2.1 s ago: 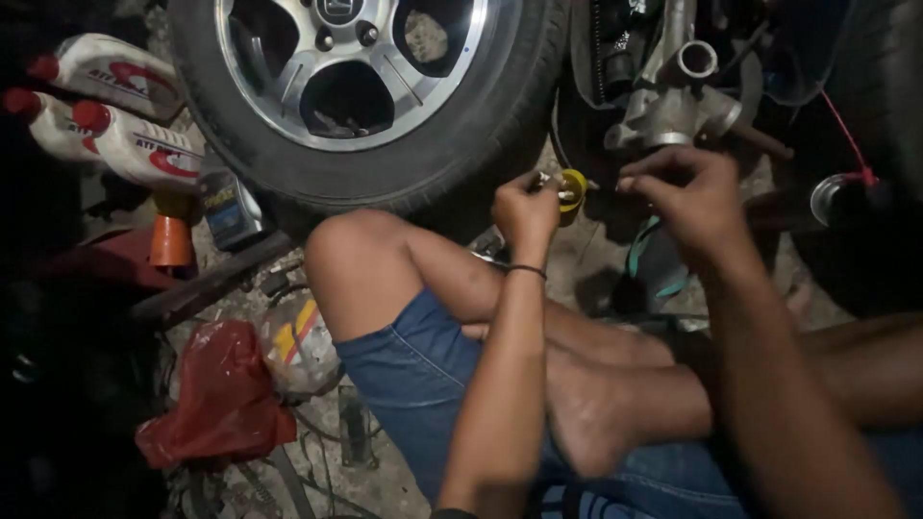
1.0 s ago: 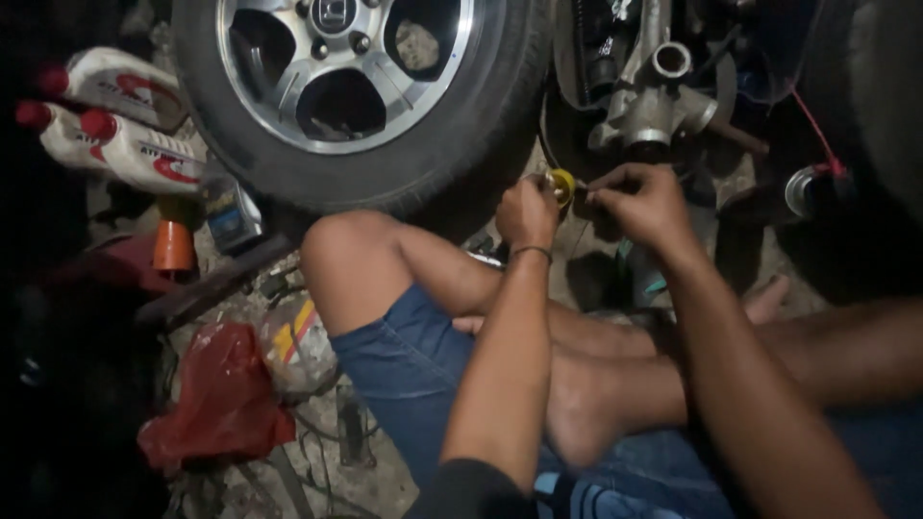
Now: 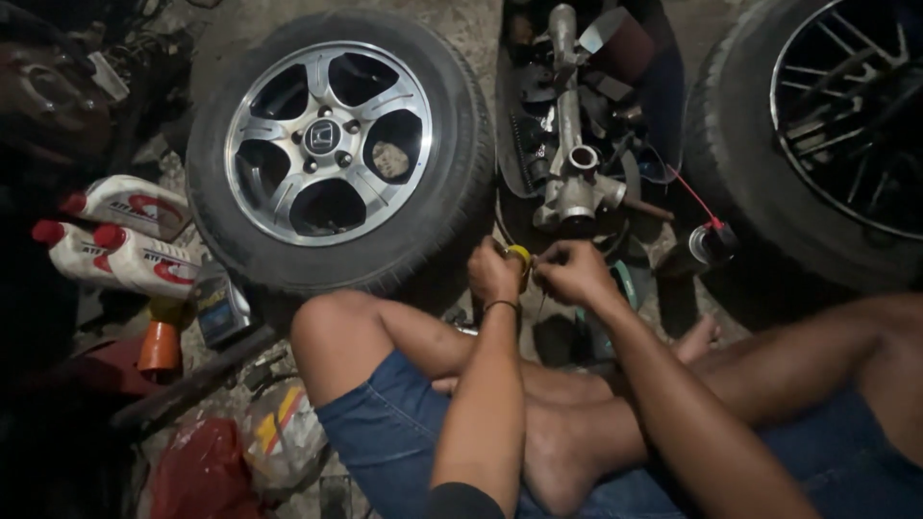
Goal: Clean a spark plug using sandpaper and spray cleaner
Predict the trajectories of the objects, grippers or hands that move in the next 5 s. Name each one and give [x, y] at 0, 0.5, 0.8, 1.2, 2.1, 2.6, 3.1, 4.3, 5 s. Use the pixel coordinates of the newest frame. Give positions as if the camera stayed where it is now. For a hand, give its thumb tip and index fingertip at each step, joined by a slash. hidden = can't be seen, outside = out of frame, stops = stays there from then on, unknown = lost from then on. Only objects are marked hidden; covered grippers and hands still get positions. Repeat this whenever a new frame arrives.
white ceramic spark plug: [506, 252] [505, 253] [505, 253] [501, 237] [518, 242] [506, 233] [502, 211] [523, 217] [483, 257]
small reddish-brown sandpaper piece: [534, 262] [540, 263] [540, 262] [542, 234] [557, 246] [552, 239] [592, 228] [579, 228] [516, 257]
left hand: [507, 254]/[501, 253] [489, 260]/[486, 260] [487, 246]/[480, 253] [474, 230]/[475, 240] [485, 229]/[479, 262] [504, 224]/[474, 241] [506, 204]/[526, 242] [538, 210]/[540, 204] [487, 248]/[481, 255]
right hand: [541, 271]/[541, 268] [557, 261]/[555, 258] [553, 257]/[549, 254] [564, 243]/[564, 230] [568, 258]/[564, 235] [561, 244]/[558, 229] [613, 228]/[613, 197] [596, 233]/[598, 217] [527, 254]/[523, 252]

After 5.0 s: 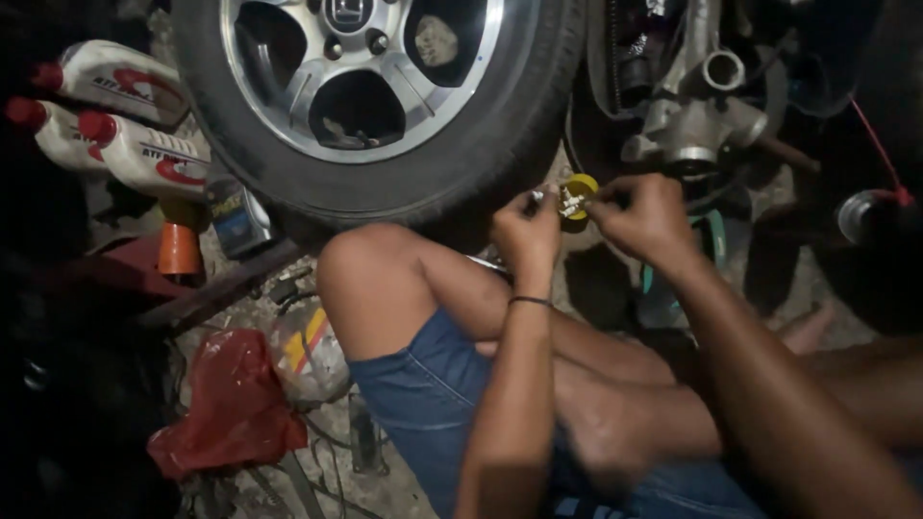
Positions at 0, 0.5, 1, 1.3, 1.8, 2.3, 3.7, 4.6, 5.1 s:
white ceramic spark plug: [544, 196] [555, 209] [558, 208] [566, 205] [569, 199] [589, 189] [630, 230] [630, 205] [653, 222]
small reddish-brown sandpaper piece: [588, 205] hidden hidden hidden [596, 204] [621, 198] [686, 254] [730, 230] [713, 248]
left hand: [551, 187]/[541, 192] [557, 209]/[553, 207] [559, 213]/[556, 209] [566, 210]/[563, 206] [556, 211]/[559, 201] [596, 190]/[594, 200] [628, 210]/[626, 226] [646, 229]/[618, 197] [674, 246]/[646, 203]
right hand: [605, 205]/[599, 198] [577, 216]/[573, 191] [583, 201]/[585, 183] [589, 203]/[590, 190] [604, 207]/[609, 196] [622, 197]/[636, 175] [702, 281]/[712, 236] [734, 243]/[747, 199] [735, 260]/[749, 232]

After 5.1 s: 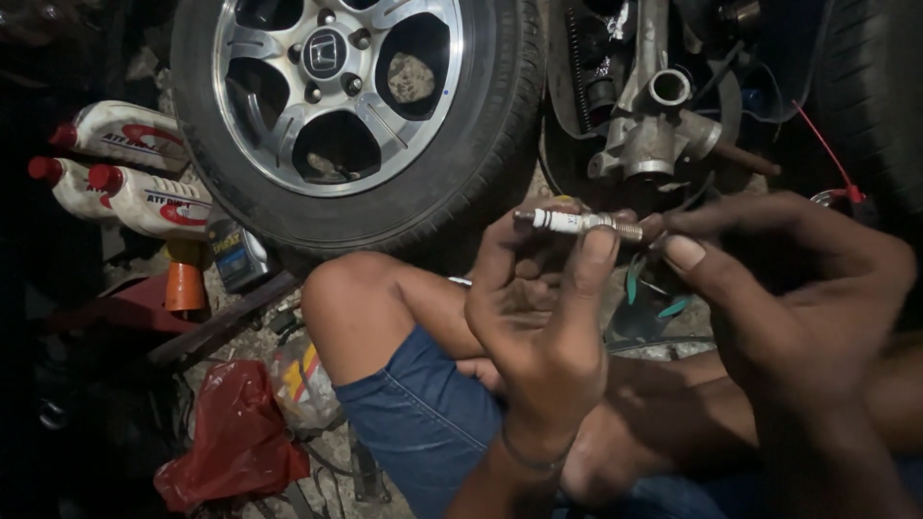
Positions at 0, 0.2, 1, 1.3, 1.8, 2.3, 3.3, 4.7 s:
white ceramic spark plug: [580, 223] [594, 229] [590, 222] [583, 230] [599, 234] [591, 231] [591, 238] [592, 246]
small reddish-brown sandpaper piece: [659, 244] [662, 237] [652, 244] [656, 252] [661, 244] [649, 254] [650, 260] [651, 262]
left hand: [598, 245]/[574, 206] [615, 253]/[590, 210] [599, 241]/[583, 199] [588, 246]/[578, 211] [608, 252]/[597, 213] [601, 252]/[586, 210] [598, 258]/[582, 212] [608, 267]/[593, 228]
right hand: [681, 254]/[691, 226] [681, 248]/[687, 225] [675, 260]/[690, 239] [688, 266]/[695, 249] [682, 259]/[696, 230] [664, 268]/[684, 244] [664, 281]/[684, 259] [668, 279]/[676, 255]

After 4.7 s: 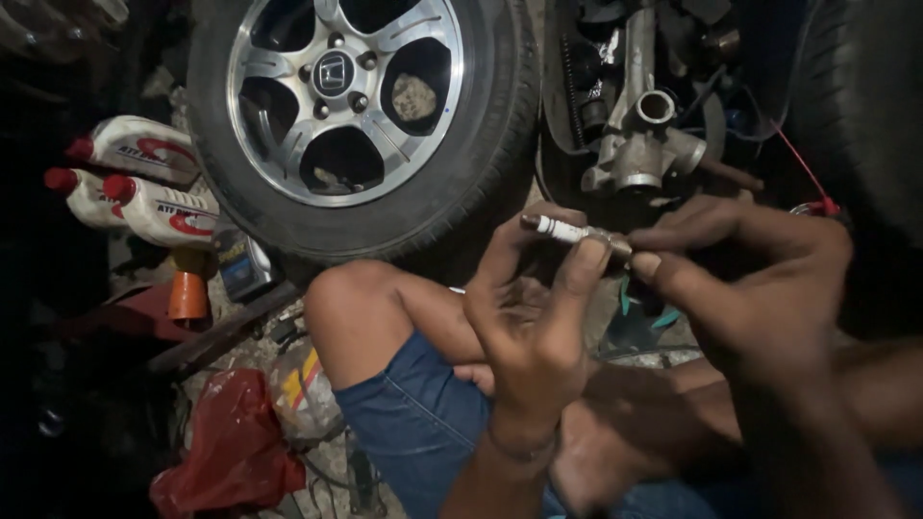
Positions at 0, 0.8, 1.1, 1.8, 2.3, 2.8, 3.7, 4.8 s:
white ceramic spark plug: [577, 235] [574, 242] [575, 250] [554, 262] [544, 259] [538, 257] [526, 260] [537, 259]
small reddish-brown sandpaper piece: [632, 257] [630, 253] [633, 252] [630, 251] [612, 266] [644, 264] [645, 246] [610, 268]
left hand: [591, 253]/[578, 219] [587, 261]/[575, 227] [584, 267]/[575, 233] [567, 285]/[552, 241] [561, 281]/[547, 239] [550, 277]/[536, 239] [546, 279]/[525, 239] [552, 280]/[543, 243]
right hand: [648, 272]/[654, 250] [646, 267]/[644, 251] [648, 261]/[648, 252] [645, 265]/[648, 240] [625, 288]/[640, 266] [669, 283]/[667, 234] [661, 268]/[669, 206] [609, 295]/[633, 224]

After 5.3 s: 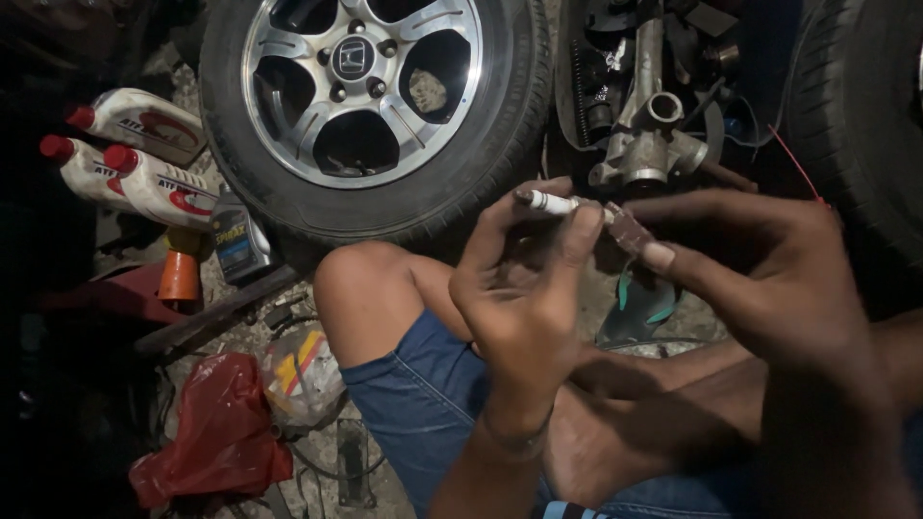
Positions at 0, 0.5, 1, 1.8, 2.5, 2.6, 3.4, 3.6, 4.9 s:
white ceramic spark plug: [568, 206] [546, 201] [516, 198] [556, 206] [597, 215] [594, 215] [632, 212] [613, 204] [611, 204]
small reddish-brown sandpaper piece: [630, 234] [620, 229] [608, 235] [617, 219] [648, 244] [650, 247] [653, 255] [639, 248] [637, 234]
left hand: [587, 225]/[560, 187] [567, 219]/[538, 184] [532, 208]/[512, 179] [575, 220]/[554, 188] [621, 239]/[594, 191] [619, 244]/[588, 192] [645, 239]/[637, 177] [628, 231]/[614, 175] [622, 229]/[614, 183]
right hand: [652, 265]/[639, 216] [634, 274]/[643, 185] [628, 286]/[630, 234] [607, 246]/[638, 199] [635, 268]/[654, 226] [636, 276]/[663, 234] [644, 280]/[662, 249] [642, 273]/[660, 241] [647, 263]/[648, 235]

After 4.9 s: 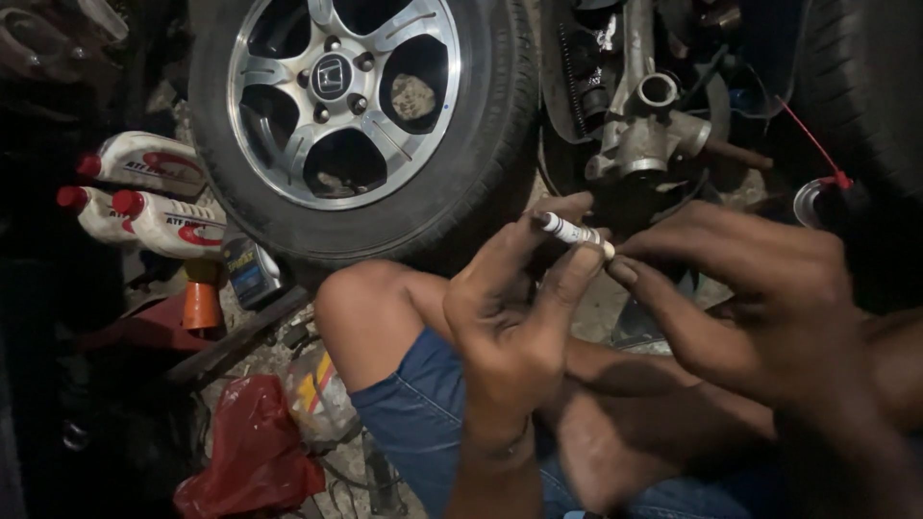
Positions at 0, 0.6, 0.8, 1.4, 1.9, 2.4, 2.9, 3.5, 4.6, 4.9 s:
small reddish-brown sandpaper piece: [617, 255] [644, 273] [640, 274] [618, 271] [618, 264] [617, 262] [621, 266] [616, 259] [627, 280] [642, 276]
left hand: [591, 262]/[578, 212] [602, 255]/[606, 201] [599, 255]/[601, 203] [573, 251]/[575, 200] [584, 256]/[590, 206] [577, 254]/[582, 203] [593, 255]/[600, 204] [587, 260]/[591, 208] [592, 259]/[597, 209] [596, 258]/[601, 207]
right hand: [631, 285]/[628, 257] [633, 294]/[623, 280] [627, 298]/[620, 285] [641, 301]/[640, 298] [627, 298]/[622, 292] [633, 280]/[631, 271] [634, 294]/[633, 279] [637, 271]/[633, 262] [629, 308]/[629, 289] [628, 297]/[627, 285]

